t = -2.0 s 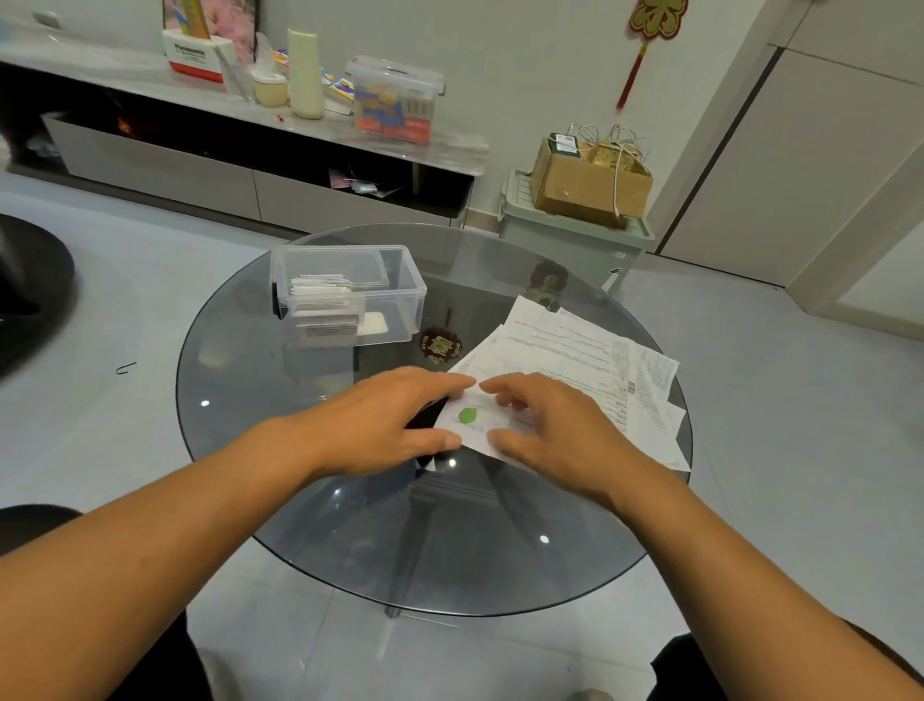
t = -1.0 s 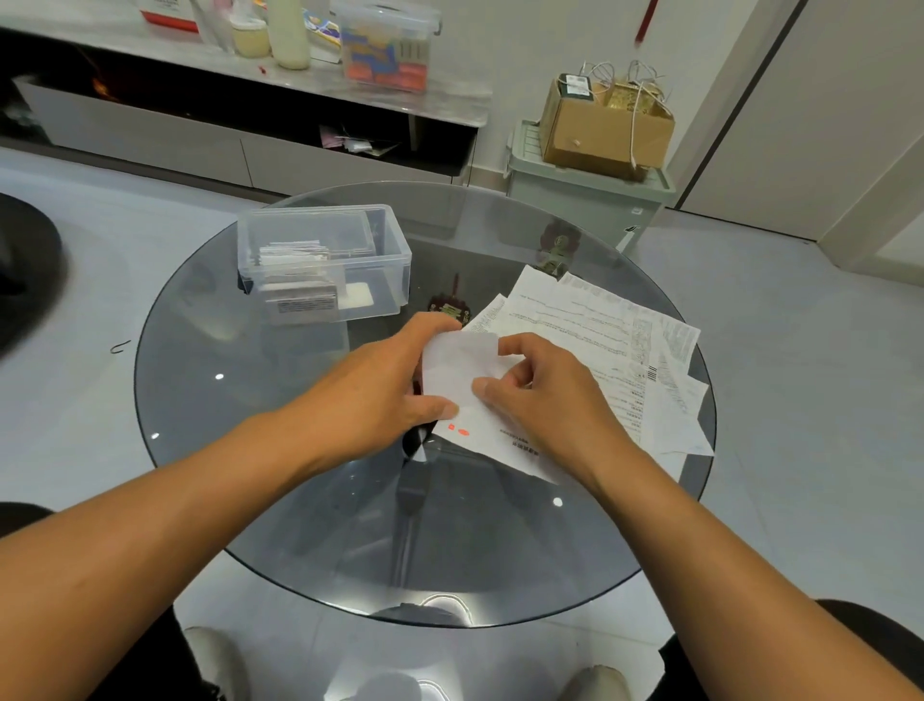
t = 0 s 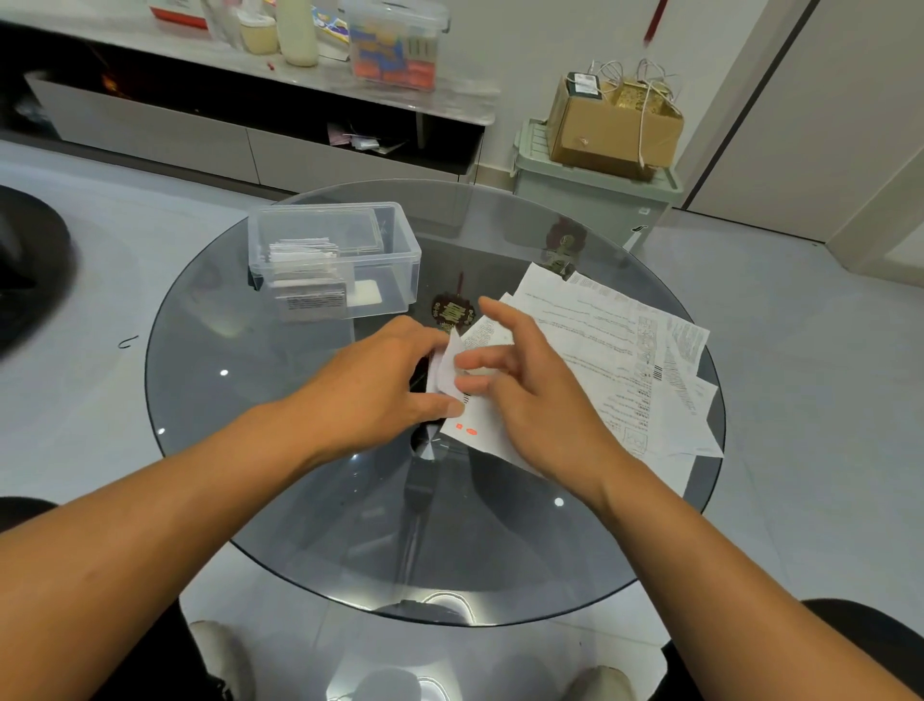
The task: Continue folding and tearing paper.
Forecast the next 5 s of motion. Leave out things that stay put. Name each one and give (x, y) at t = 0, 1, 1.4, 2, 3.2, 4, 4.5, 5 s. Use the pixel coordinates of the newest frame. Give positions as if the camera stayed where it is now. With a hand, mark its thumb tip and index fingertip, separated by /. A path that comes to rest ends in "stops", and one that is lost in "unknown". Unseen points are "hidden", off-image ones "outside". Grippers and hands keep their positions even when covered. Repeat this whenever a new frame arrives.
small white leaflet with green logo: (449, 367) (472, 358) (462, 385) (387, 348) (359, 317) stops
long printed leaflet with orange marks: (585, 347) (585, 347) (585, 347) (585, 347) (535, 401) (508, 386) (501, 381) (458, 386)
left hand: (467, 402)/(462, 340) (458, 360)/(457, 353) (453, 365)/(450, 342) (385, 345)/(390, 320) (459, 397)/(485, 378) (454, 406)/(460, 383) (465, 422)/(476, 375) (439, 410)/(466, 373)
right hand: (484, 370)/(481, 300) (485, 351)/(471, 360) (492, 373)/(454, 361) (487, 350)/(468, 333) (586, 467)/(553, 379) (564, 359)/(596, 329) (603, 304)/(598, 317) (509, 407)/(477, 394)

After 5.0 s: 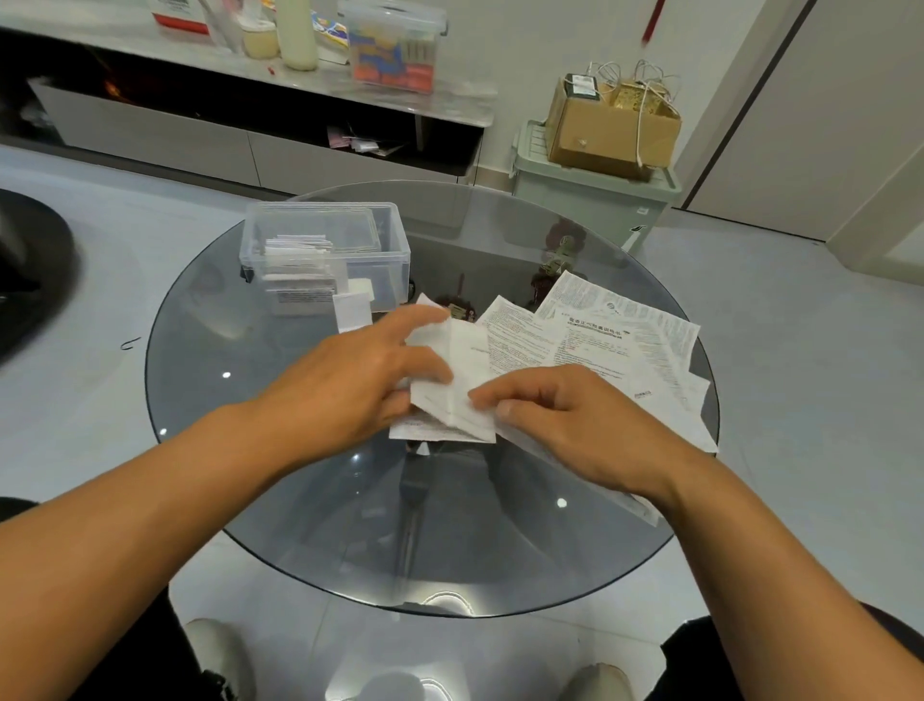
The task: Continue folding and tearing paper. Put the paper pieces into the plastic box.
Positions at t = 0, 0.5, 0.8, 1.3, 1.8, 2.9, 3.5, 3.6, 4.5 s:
small white leaflet with green logo: (352, 312) (352, 312) (352, 312) (352, 312) (352, 312) (358, 322) (418, 354) (415, 362) (439, 207)
long printed leaflet with orange marks: (450, 382) (454, 380) (457, 367) (455, 379) (429, 380) (438, 378) (451, 354) (441, 362) (462, 231)
clear plastic box: (326, 259) (326, 259) (326, 259) (326, 259) (326, 259) (326, 259) (326, 259) (326, 259) (360, 312)
left hand: (433, 406)/(460, 370) (398, 419)/(456, 393) (434, 438)/(446, 389) (444, 390)/(442, 341) (420, 408)/(430, 311) (370, 328)/(343, 319) (427, 340)/(449, 325) (414, 367)/(437, 332) (329, 336)/(332, 325)
right hand: (502, 403)/(470, 391) (502, 407)/(486, 399) (483, 387)/(482, 368) (477, 359)/(494, 371) (446, 397)/(427, 386) (444, 377)/(459, 375) (438, 370)/(472, 361) (433, 375)/(457, 331) (452, 212)/(463, 238)

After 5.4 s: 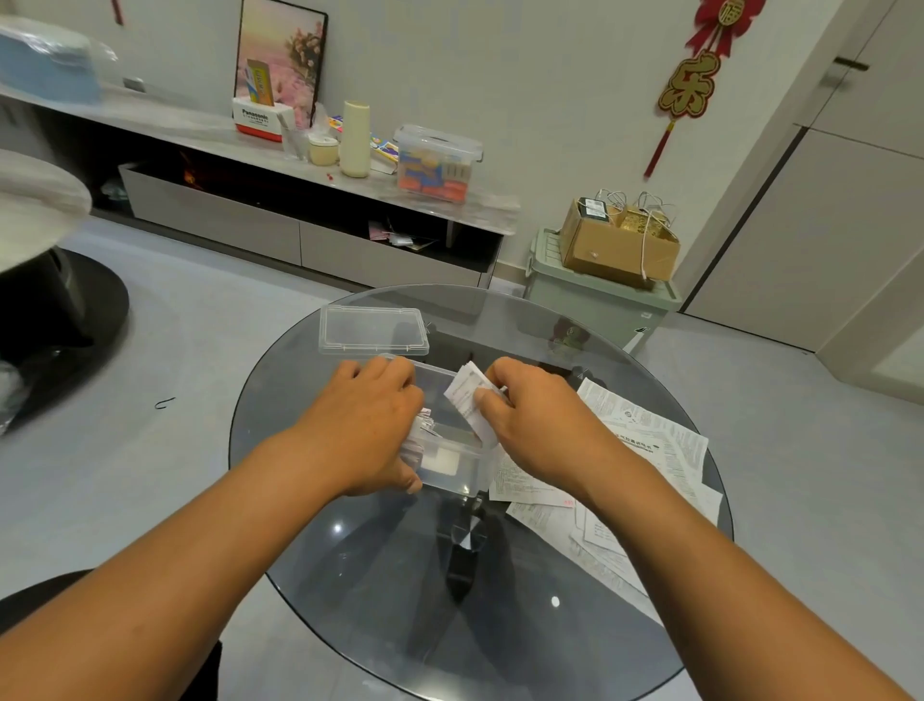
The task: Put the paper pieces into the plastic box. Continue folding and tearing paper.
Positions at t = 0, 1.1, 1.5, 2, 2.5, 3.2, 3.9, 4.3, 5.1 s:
small densely printed leaflet: (523, 481) (523, 481) (523, 481) (523, 481) (523, 481) (523, 481) (532, 461) (550, 459) (534, 442)
clear plastic box: (429, 431) (426, 427) (429, 415) (431, 409) (434, 405) (426, 397) (396, 364) (404, 365) (404, 365)
left hand: (432, 480)/(425, 402) (396, 455)/(409, 427) (411, 404)/(399, 392) (409, 443)/(433, 364) (386, 408)/(414, 384) (384, 406)/(388, 411) (436, 426)/(459, 374) (537, 524)/(518, 473) (505, 446)/(504, 399)
right hand: (476, 387)/(481, 400) (438, 398)/(423, 400) (446, 385)/(450, 381) (442, 384)/(449, 377) (417, 398)/(411, 402) (451, 391)/(456, 407) (566, 443)/(562, 422) (570, 440)/(576, 413) (547, 473)/(528, 425)

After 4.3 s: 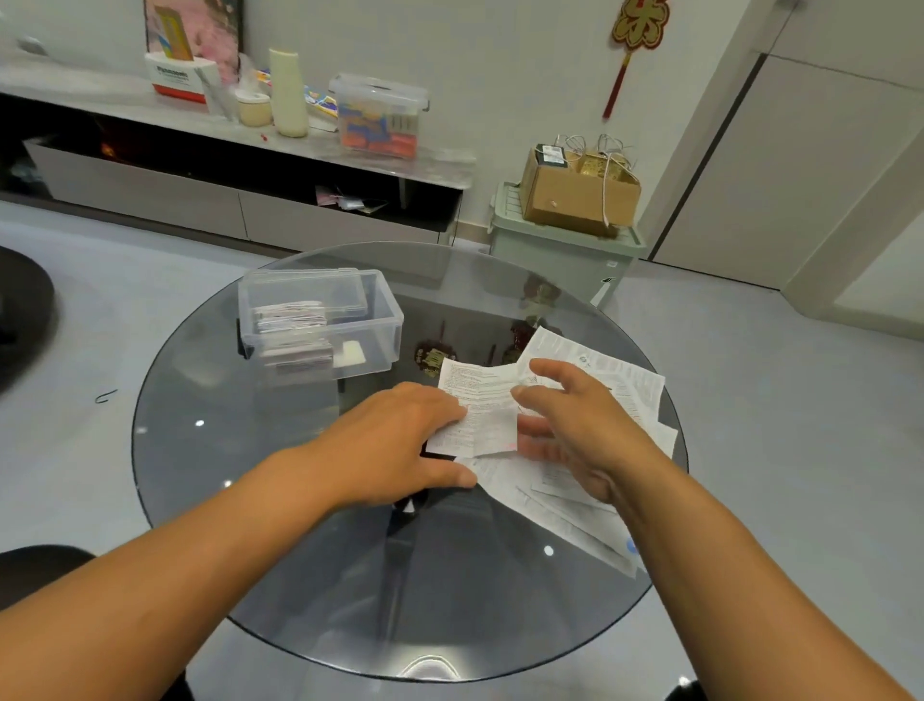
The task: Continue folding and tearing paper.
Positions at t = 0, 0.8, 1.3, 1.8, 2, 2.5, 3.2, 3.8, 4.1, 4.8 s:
small densely printed leaflet: (478, 408) (465, 389) (455, 408) (458, 382) (470, 386) (448, 397) (414, 406) (369, 372) (374, 382) (374, 382)
white leaflet with bold heading: (586, 411) (586, 411) (586, 411) (586, 411) (586, 411) (586, 411) (586, 411) (581, 437) (557, 434) (507, 431)
left hand: (479, 478)/(462, 429) (443, 401)/(441, 353) (443, 395)/(442, 392) (439, 406)/(445, 405) (445, 404)/(469, 388) (438, 414)/(455, 409) (398, 400)/(381, 428) (370, 418)/(382, 415) (449, 434)/(462, 407) (464, 475)/(492, 430)
right hand: (513, 389)/(521, 362) (493, 426)/(470, 378) (465, 427)/(457, 416) (460, 413)/(457, 415) (465, 414)/(477, 417) (462, 425)/(460, 408) (501, 392)/(492, 370) (565, 442)/(594, 391) (533, 430)/(545, 370) (522, 409)/(509, 392)

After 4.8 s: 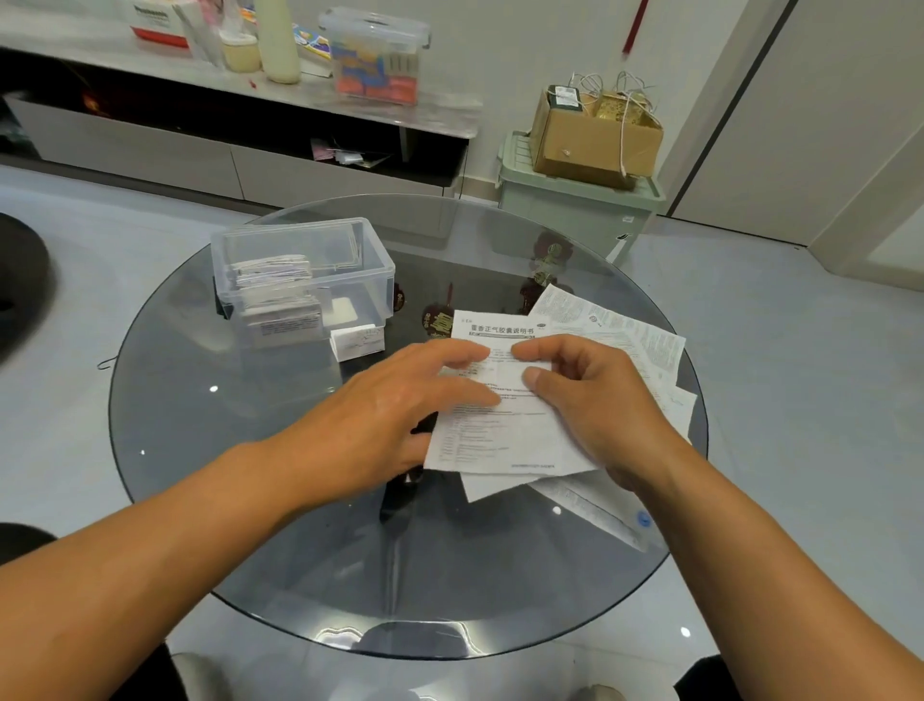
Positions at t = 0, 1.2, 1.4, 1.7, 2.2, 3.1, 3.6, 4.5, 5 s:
white leaflet with bold heading: (508, 397) (484, 395) (480, 372) (462, 367) (467, 380) (489, 391) (458, 377) (360, 353) (360, 353)
white leaflet with red logo and barcode: (498, 484) (498, 484) (498, 484) (498, 484) (498, 484) (498, 484) (498, 484) (499, 420) (477, 437)
left hand: (465, 444)/(495, 395) (465, 393)/(447, 346) (461, 360)/(421, 315) (447, 366)/(456, 347) (447, 319)/(484, 376) (478, 421)/(492, 387) (462, 366)/(455, 366) (459, 431)/(481, 417) (461, 437)/(492, 366)
right hand: (529, 372)/(514, 353) (507, 409)/(529, 344) (513, 378)/(529, 314) (518, 366)/(513, 303) (493, 378)/(495, 383) (472, 409)/(467, 358) (487, 383)/(477, 400) (555, 351)/(547, 333) (501, 392)/(475, 392)

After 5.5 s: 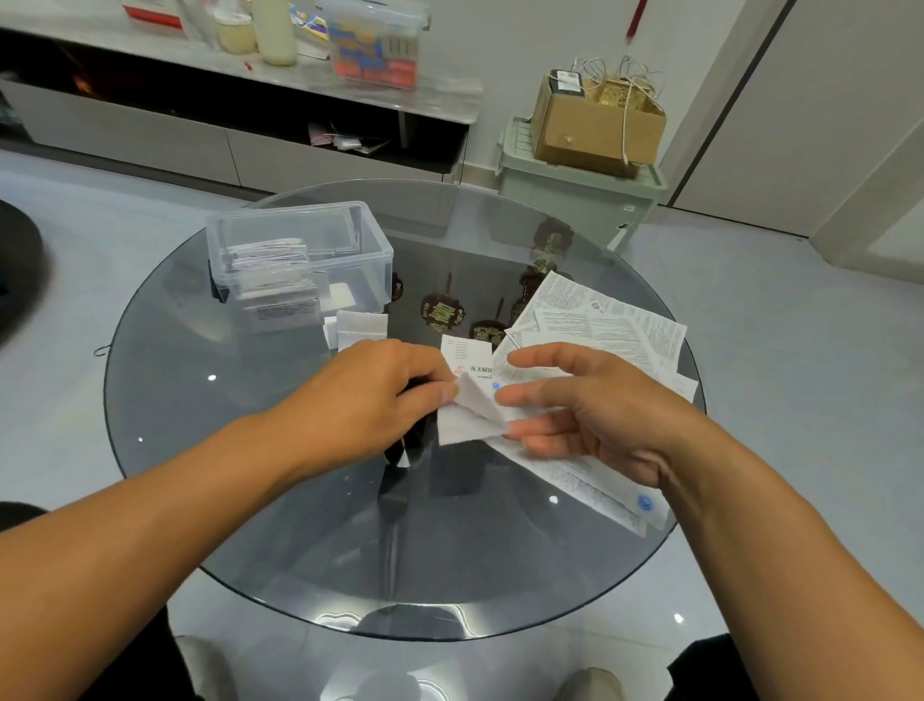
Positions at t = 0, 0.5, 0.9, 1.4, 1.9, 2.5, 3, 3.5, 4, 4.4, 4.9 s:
small densely printed leaflet: (332, 331) (332, 331) (332, 331) hidden hidden hidden (343, 342) (363, 334) (383, 385) (388, 362) (404, 340)
white leaflet with bold heading: (361, 330) (361, 330) (361, 330) (361, 330) (361, 330) (361, 330) (350, 373) (380, 346) (403, 394) (408, 373) (430, 347)
white leaflet with red logo and barcode: (469, 393) (474, 405) (481, 364) (499, 364) (493, 376) (463, 362) (444, 351) (402, 392) (433, 376) (438, 367) (446, 337)
left hand: (452, 383)/(445, 401) (444, 467)/(462, 422) (470, 390)/(444, 397) (476, 413)/(480, 370) (477, 376)/(490, 369) (408, 337)/(407, 307) (352, 354)/(349, 351) (371, 338)/(372, 334) (415, 406)/(426, 371) (406, 355)/(419, 360) (415, 350)/(433, 351)
right hand: (518, 401)/(502, 364) (473, 427)/(482, 417) (477, 386)/(516, 413) (510, 366)/(517, 392) (501, 381)/(495, 372) (486, 358)/(494, 304) (470, 353)/(467, 355) (427, 386)/(421, 377) (414, 388)/(431, 346) (429, 368)/(440, 355) (447, 344)/(449, 346)

